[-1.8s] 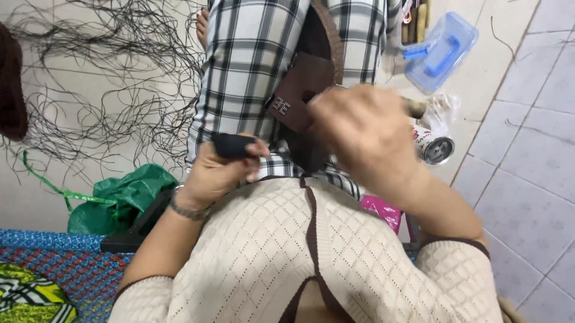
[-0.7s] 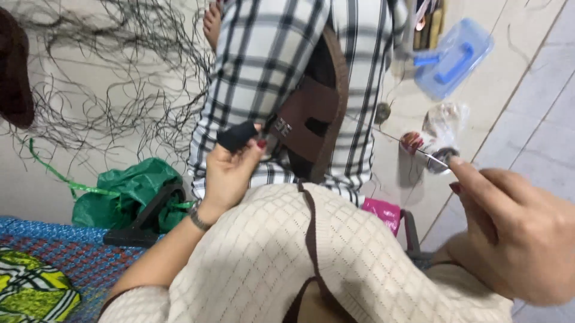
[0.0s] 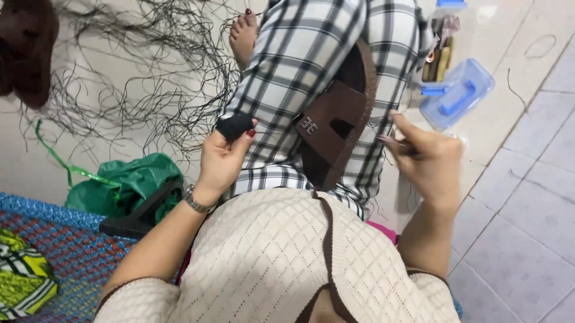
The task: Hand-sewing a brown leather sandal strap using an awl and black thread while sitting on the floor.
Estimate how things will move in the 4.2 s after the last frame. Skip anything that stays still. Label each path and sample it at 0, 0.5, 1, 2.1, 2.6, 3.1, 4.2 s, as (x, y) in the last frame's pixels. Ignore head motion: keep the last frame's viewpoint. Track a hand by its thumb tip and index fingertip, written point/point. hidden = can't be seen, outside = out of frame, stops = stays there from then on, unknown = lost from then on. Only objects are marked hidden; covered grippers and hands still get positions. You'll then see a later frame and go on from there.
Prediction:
wooden-handled awl: (409, 145) (555, 151) (436, 145) (423, 145) (400, 137) (412, 137) (392, 129)
black sewing thread: (376, 135) (409, 141) (369, 142) hidden hidden hidden hidden
left hand: (251, 135)/(251, 122) (178, 134)/(161, 134) (295, 188)/(313, 177) (335, 155)/(298, 128) (369, 105)/(372, 114) unknown
right hand: (387, 133)/(393, 116) (549, 151)/(555, 147) (409, 147)/(401, 143) (418, 142)/(418, 135) (397, 141)/(395, 130) (399, 140)/(393, 116) (372, 135)/(371, 109)

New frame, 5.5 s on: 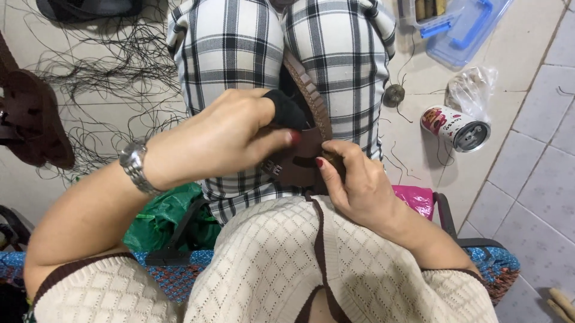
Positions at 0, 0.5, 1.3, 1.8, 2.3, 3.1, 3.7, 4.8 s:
brown leather sandal: (301, 139) (301, 139) (301, 139) (301, 139) (301, 139) (293, 124) (302, 111) (303, 121)
wooden-handled awl: (332, 159) (404, 162) (424, 145) (414, 138) (390, 157) (326, 114) (379, 150) (369, 145)
black sewing thread: hidden (351, 153) (363, 133) (356, 145) (344, 147) hidden hidden hidden
left hand: (291, 142)/(255, 144) (278, 88)/(257, 68) (262, 84)/(249, 101) (262, 138)/(271, 108) (282, 108)/(302, 116) (294, 164)/(270, 178) (244, 42)/(211, 81) (331, 86)/(295, 66)
right hand: (326, 165)/(333, 147) (363, 176)/(370, 154) (411, 115)/(402, 122) (421, 128)/(435, 94) (351, 143)/(357, 158) (322, 94)/(324, 66) (359, 151)/(349, 136) (358, 153)/(343, 125)

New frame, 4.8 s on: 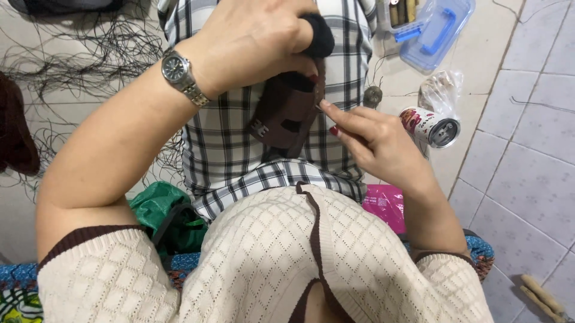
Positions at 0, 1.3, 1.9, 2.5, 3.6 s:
wooden-handled awl: (352, 124) (322, 131) (325, 132) (351, 145) (353, 128)
left hand: (314, 67)/(279, 45) (282, 112)/(294, 113) (289, 114)/(254, 114) (271, 89)/(271, 83) (272, 92)/(264, 94)
right hand: (342, 132)/(326, 104) (308, 133)/(316, 120) (319, 136)/(325, 119) (326, 142)/(327, 134) (333, 118)/(334, 112)

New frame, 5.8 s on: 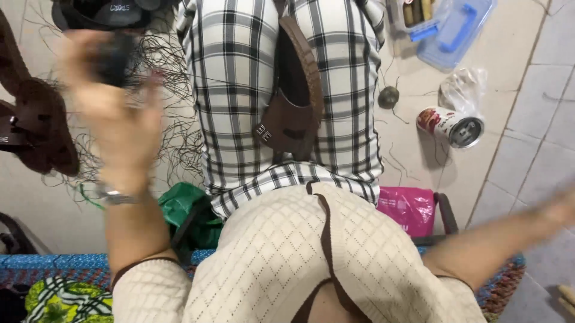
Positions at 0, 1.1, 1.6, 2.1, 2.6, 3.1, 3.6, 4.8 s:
wooden-handled awl: hidden (362, 122) (353, 120) (322, 116) (324, 125) (315, 132) (383, 155) hidden
black sewing thread: (359, 133) (223, 81) hidden hidden hidden (287, 93) (341, 129) hidden
left hand: (147, 58)/(115, 49) (123, 6)/(109, 3) (301, 76)/(263, 49) (313, 66)/(259, 43) (272, 74)/(237, 70) (272, 95)/(258, 98) (277, 99)/(270, 97) (200, 83)/(199, 46)
right hand: (530, 116)/(530, 106) (353, 129)/(339, 106) (344, 127)/(315, 106) (321, 123)/(320, 105) (312, 131)/(320, 120) (305, 132)/(313, 114) (377, 157)/(365, 132) unknown

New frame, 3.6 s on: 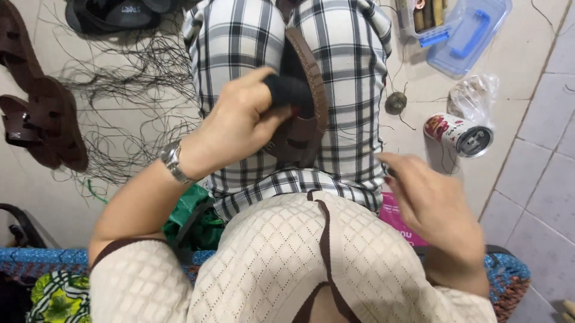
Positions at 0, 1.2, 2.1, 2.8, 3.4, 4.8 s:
wooden-handled awl: (392, 172) hidden (356, 144) (361, 135) (359, 136) (330, 141)
black sewing thread: (350, 145) hidden (324, 134) hidden hidden (303, 118)
left hand: (289, 116)/(283, 113) (216, 98)/(217, 66) (267, 125)/(264, 142) (244, 50)/(199, 36) (320, 86)/(283, 54) (289, 122)/(292, 123)

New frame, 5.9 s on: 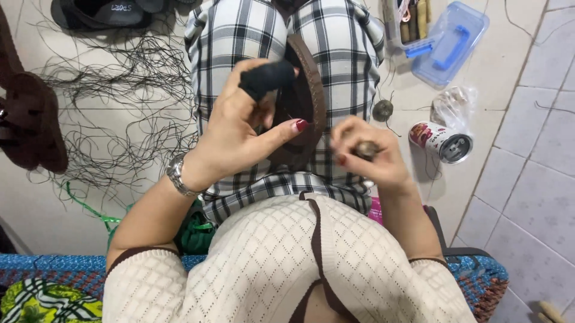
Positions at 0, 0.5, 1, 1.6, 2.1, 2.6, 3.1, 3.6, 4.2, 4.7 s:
brown leather sandal: (299, 106) (299, 106) (299, 106) (299, 106) (299, 106) (296, 116) (298, 118) (302, 106) stops
wooden-handled awl: (364, 150) (345, 147) (502, 119) (361, 135) (355, 137) (354, 145) (338, 138) (327, 143) (344, 151) (356, 143)
black sewing thread: (323, 130) (326, 128) (357, 126) (323, 124) hidden hidden hidden hidden (313, 123) (331, 127)
left hand: (298, 124)/(285, 72) (270, 117)/(272, 96) (210, 85)/(200, 75) (299, 91)/(309, 110) unknown
right hand: (343, 153)/(343, 151) (362, 135)/(348, 144) (499, 114)/(513, 100) (327, 125)/(330, 135) (346, 138)/(327, 123) (365, 150)/(329, 117) (327, 138)/(330, 120) (318, 146)/(325, 129) (343, 161)/(342, 134) (345, 139)/(353, 122)

